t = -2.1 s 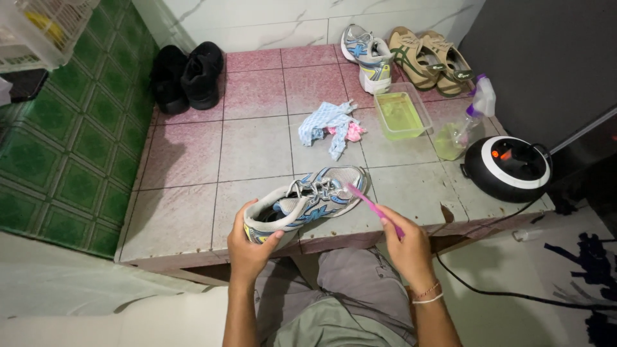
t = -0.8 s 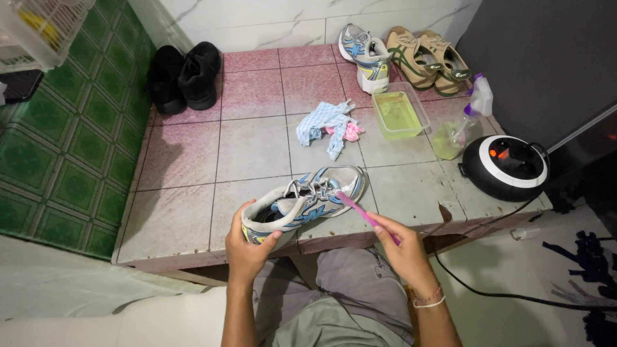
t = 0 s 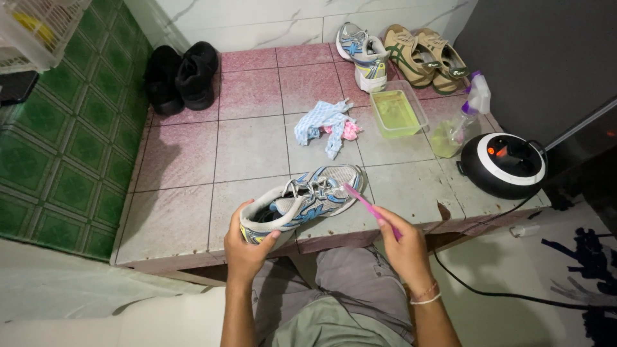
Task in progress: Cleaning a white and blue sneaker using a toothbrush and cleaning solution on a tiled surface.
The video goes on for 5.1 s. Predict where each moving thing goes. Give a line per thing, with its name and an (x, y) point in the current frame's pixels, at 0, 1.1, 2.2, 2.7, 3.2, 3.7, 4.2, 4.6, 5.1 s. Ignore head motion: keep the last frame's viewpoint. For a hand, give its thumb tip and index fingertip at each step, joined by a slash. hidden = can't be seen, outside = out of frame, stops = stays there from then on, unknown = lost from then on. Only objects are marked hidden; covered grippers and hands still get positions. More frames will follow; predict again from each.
pink toothbrush: (370, 208) (345, 190) (359, 195) (350, 190) (413, 130) (406, 145) (346, 214) (333, 211) (347, 218)
left hand: (277, 231)/(252, 204) (282, 233)/(252, 203) (282, 233)/(252, 203) (282, 232)/(252, 203) (277, 232)/(251, 204) (283, 232)/(251, 203) (260, 219)/(232, 199) (255, 218)/(239, 196) (259, 219)/(242, 196)
right hand: (378, 227)/(373, 210) (362, 202)/(350, 188) (375, 208)/(366, 193) (365, 205)/(354, 191) (420, 150)/(416, 131) (407, 167)/(407, 149) (353, 232)/(346, 215) (339, 229)/(334, 208) (355, 236)/(351, 216)

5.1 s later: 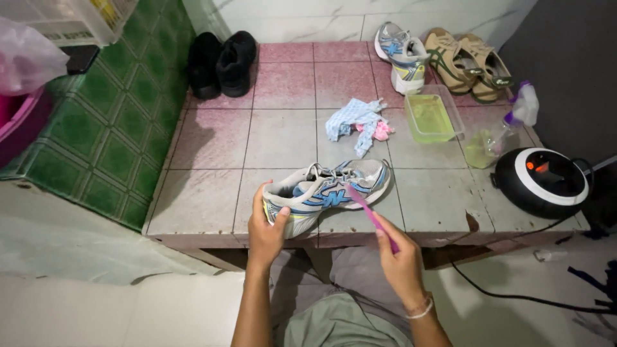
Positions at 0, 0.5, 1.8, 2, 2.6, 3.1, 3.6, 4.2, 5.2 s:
pink toothbrush: (371, 215) (373, 210) (366, 210) (360, 204) (365, 204) (364, 212) (368, 216) (387, 216) (441, 135)
right hand: (377, 234)/(375, 213) (381, 225)/(377, 206) (374, 226)/(370, 208) (371, 221)/(364, 203) (369, 221)/(363, 203) (368, 231)/(366, 209) (372, 232)/(370, 211) (394, 235)/(392, 214) (444, 152)/(446, 133)

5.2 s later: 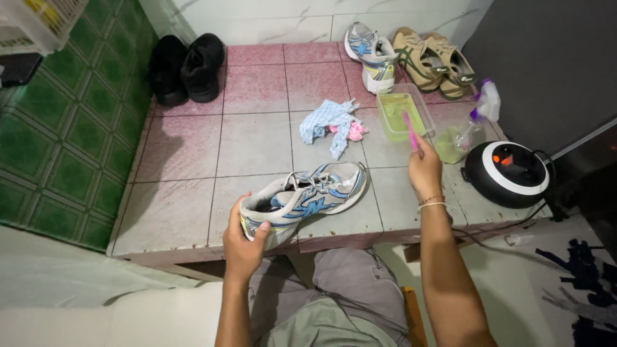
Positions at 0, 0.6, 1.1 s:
pink toothbrush: (413, 134) (413, 133) (292, 218)
left hand: (270, 223)/(249, 195) (266, 220)/(246, 194) (240, 211)/(240, 190)
right hand: (417, 151)/(417, 132) (412, 157)/(412, 137) (322, 227)/(303, 214)

